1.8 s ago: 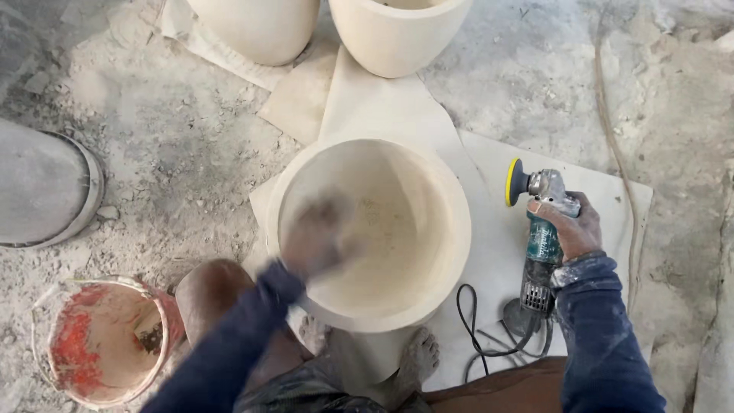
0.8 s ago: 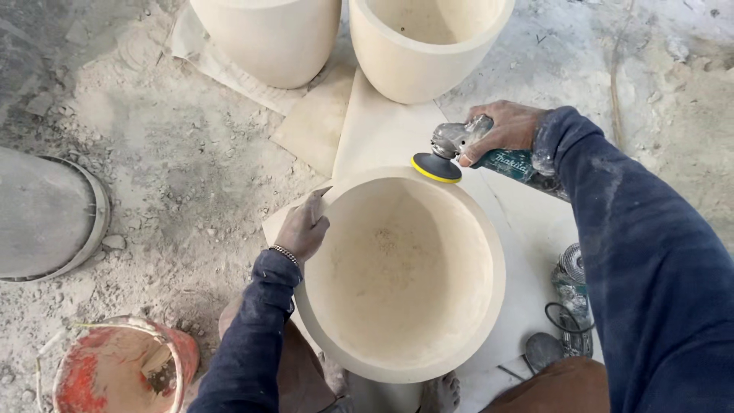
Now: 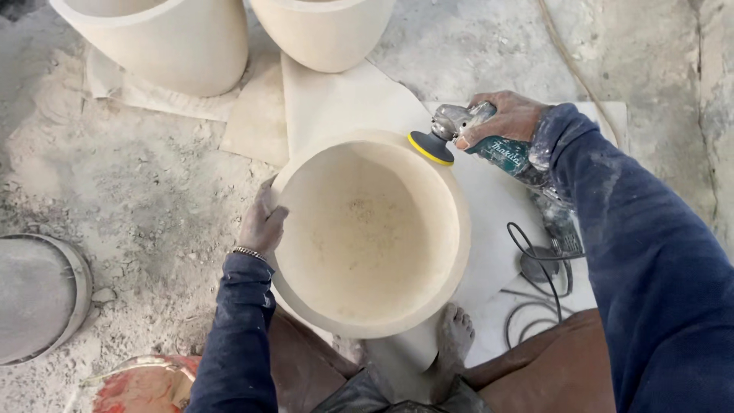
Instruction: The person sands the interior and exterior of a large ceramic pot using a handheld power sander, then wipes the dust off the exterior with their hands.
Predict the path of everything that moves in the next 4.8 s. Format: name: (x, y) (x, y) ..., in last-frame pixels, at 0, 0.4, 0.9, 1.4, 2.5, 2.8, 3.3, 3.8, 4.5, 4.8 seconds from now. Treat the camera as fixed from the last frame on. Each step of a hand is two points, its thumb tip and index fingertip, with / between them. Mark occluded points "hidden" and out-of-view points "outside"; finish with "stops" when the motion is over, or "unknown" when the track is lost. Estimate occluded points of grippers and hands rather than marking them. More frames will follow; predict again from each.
large cream ceramic pot: (368, 234) (364, 229) (364, 226) (351, 240) (351, 242) (353, 245) (351, 243) (350, 238) (349, 240) (351, 225)
teal power sander with yellow pad: (495, 147) (514, 193) (519, 264) (539, 235) (409, 107) (449, 135) (491, 187) (506, 269) (536, 287) (534, 187)
left hand: (287, 210)/(283, 176) (288, 208)/(283, 173) (287, 206)/(280, 164) (277, 277)/(243, 237) (262, 224)/(266, 175) (263, 226)/(265, 177) (271, 227)/(271, 172) (275, 223)/(274, 169) (363, 149)/(358, 128) (322, 138)/(302, 130)
right hand: (465, 142)/(466, 118) (483, 188)/(491, 162) (491, 249)/(514, 221) (511, 214)/(526, 190) (376, 124)/(372, 94) (416, 141)/(413, 111) (454, 186)/(460, 153) (469, 258)/(493, 226) (500, 256)/(529, 240) (513, 159)/(531, 141)

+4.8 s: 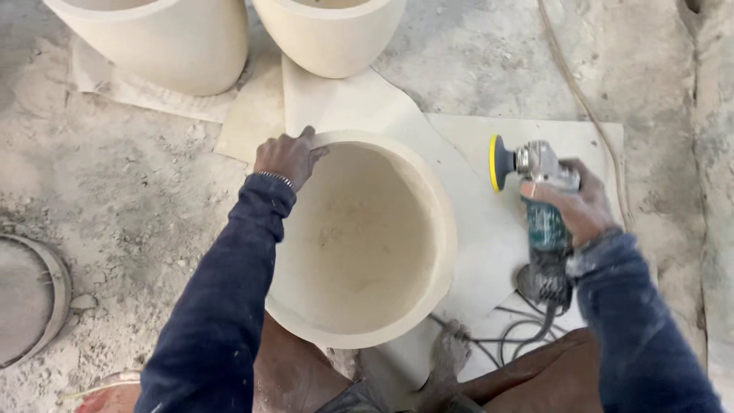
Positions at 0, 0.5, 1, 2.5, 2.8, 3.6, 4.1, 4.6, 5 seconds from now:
large cream ceramic pot: (353, 239) (355, 238) (355, 238) (352, 230) (355, 230) (344, 236) (343, 236) (338, 233) (335, 230)
teal power sander with yellow pad: (546, 213) (452, 110) (471, 139) (487, 364) (520, 347) (461, 108) (442, 114) (488, 186) (492, 251)
left hand: (327, 148)/(306, 138) (302, 167)/(303, 135) (295, 169)/(303, 135) (292, 157)/(301, 130) (340, 135)/(328, 122) (258, 194)/(247, 170) (256, 194)/(249, 172) (258, 191)/(249, 166) (257, 188)/(249, 163)
right hand: (526, 184)/(544, 166) (420, 118)/(418, 93) (439, 139)/(439, 114) (473, 330)/(492, 307) (514, 316)/(517, 311) (433, 105)/(434, 84) (410, 123)/(407, 99) (454, 178)/(460, 155) (470, 230)/(485, 207)

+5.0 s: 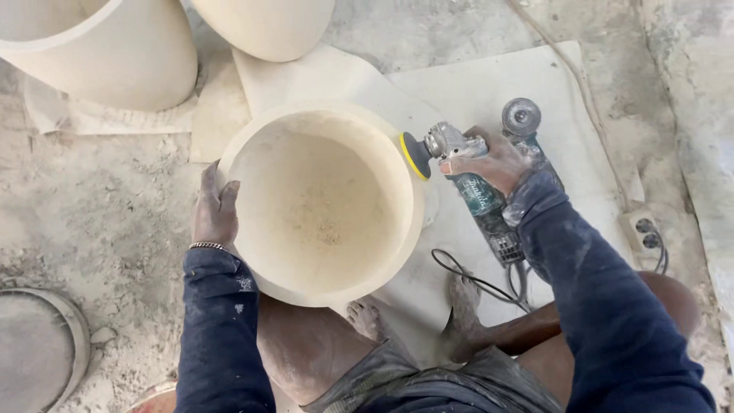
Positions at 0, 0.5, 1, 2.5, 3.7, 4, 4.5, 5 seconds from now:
large cream ceramic pot: (321, 204) (323, 204) (315, 217) (313, 210) (307, 214) (309, 215) (306, 214) (300, 213)
teal power sander with yellow pad: (471, 182) (499, 247) (500, 139) (449, 135) (462, 121) (364, 63) (370, 75) (433, 140)
left hand: (234, 179)/(221, 158) (236, 186)/(217, 160) (224, 236)/(190, 219) (260, 143)/(242, 134) (211, 189)/(197, 194) (213, 197)/(190, 193) (210, 196)/(193, 198) (208, 189)/(189, 191)
right hand: (446, 168)/(455, 144) (465, 230)/(475, 221) (478, 119)/(487, 104) (412, 140)/(413, 106) (427, 113)/(433, 90) (337, 74)/(330, 58) (341, 87)/(332, 63) (401, 136)/(402, 113)

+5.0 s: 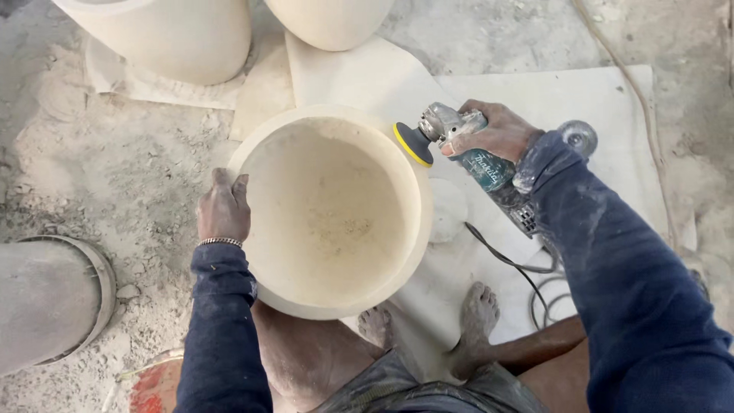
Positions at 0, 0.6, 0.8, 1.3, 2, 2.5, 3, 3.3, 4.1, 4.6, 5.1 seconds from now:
large cream ceramic pot: (329, 212) (325, 211) (322, 217) (321, 203) (337, 179) (337, 179) (337, 188) (338, 190) (326, 189) (312, 211) (320, 213)
teal power sander with yellow pad: (478, 159) (482, 287) (496, 290) (503, 233) (525, 181) (457, 64) (436, 64) (474, 106) (486, 249) (487, 269) (431, 84)
left hand: (244, 174)/(226, 173) (245, 176)/(226, 171) (296, 160)/(268, 126) (360, 123)/(354, 106) (384, 118)/(348, 79) (281, 153)/(250, 122) (250, 161)/(238, 143) (253, 161)/(238, 142) (250, 175)/(231, 154) (236, 236)/(211, 229) (232, 184)/(217, 175)
right hand: (445, 152)/(450, 126) (461, 266)/(472, 241) (472, 266)/(487, 247) (486, 214)/(496, 200) (517, 156)/(526, 152) (432, 67)/(421, 48) (406, 69)/(397, 53) (447, 108)/(443, 84) (461, 231)/(474, 208) (464, 250)/(487, 224) (399, 85)/(395, 61)

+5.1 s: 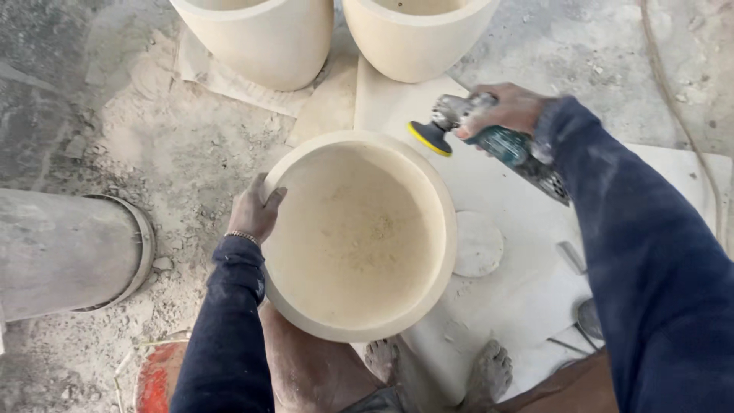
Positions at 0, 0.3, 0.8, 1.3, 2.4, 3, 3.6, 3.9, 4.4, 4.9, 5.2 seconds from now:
large cream ceramic pot: (357, 235) (356, 240) (353, 234) (347, 229) (330, 256) (357, 250) (356, 251) (350, 249) (346, 244) (345, 253) (344, 261)
teal power sander with yellow pad: (494, 138) (458, 124) (499, 184) (508, 274) (534, 314) (545, 238) (468, 143) (487, 180) (516, 272) (502, 373) (524, 258)
left hand: (281, 189)/(270, 178) (282, 192)/(273, 179) (283, 193)/(274, 178) (281, 196)/(269, 178) (392, 189)/(407, 165) (332, 188)/(322, 143) (266, 234)/(252, 195) (267, 236)/(253, 194) (268, 234)/(250, 191) (265, 260)/(239, 222) (266, 290)/(256, 283)
right hand: (462, 133)/(463, 108) (426, 128)/(424, 111) (470, 175)/(472, 154) (484, 252)/(499, 229) (513, 284)/(534, 273) (513, 213)/(535, 193) (431, 148)/(432, 114) (452, 181)/(459, 146) (479, 253)/(495, 215) (469, 342)/(493, 313) (485, 245)/(500, 211)

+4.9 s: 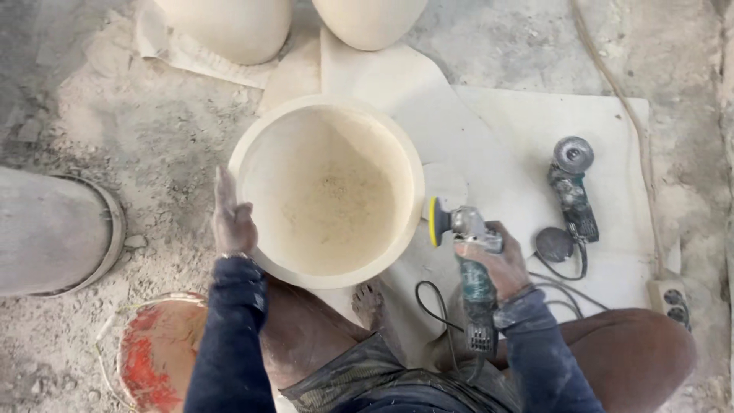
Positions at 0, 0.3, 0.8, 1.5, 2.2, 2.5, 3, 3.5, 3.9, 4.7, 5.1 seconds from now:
large cream ceramic pot: (326, 192) (325, 205) (324, 213) (318, 202) (335, 225) (328, 229) (324, 227) (308, 222) (310, 224) (310, 226) (316, 232)
teal power sander with yellow pad: (475, 271) (484, 163) (426, 93) (473, 213) (485, 176) (436, 120) (449, 150) (459, 205) (459, 240) (515, 232) (468, 170)
left hand: (249, 204)/(221, 166) (252, 233)/(241, 230) (253, 236)/(241, 221) (258, 237)/(230, 212) (273, 207)/(222, 179) (272, 164)/(260, 155) (262, 174)/(254, 156) (235, 203)/(218, 188) (237, 241)/(205, 227) (359, 177)/(377, 152) (378, 266)/(387, 248)
right hand: (445, 246)/(464, 225) (450, 155)/(461, 128) (400, 97)/(397, 81) (442, 200)/(452, 176) (452, 163)/(461, 138) (407, 127)/(404, 102) (422, 149)/(420, 122) (428, 196)/(437, 168) (427, 230)/(443, 201) (510, 212)/(517, 206) (444, 155)/(450, 137)

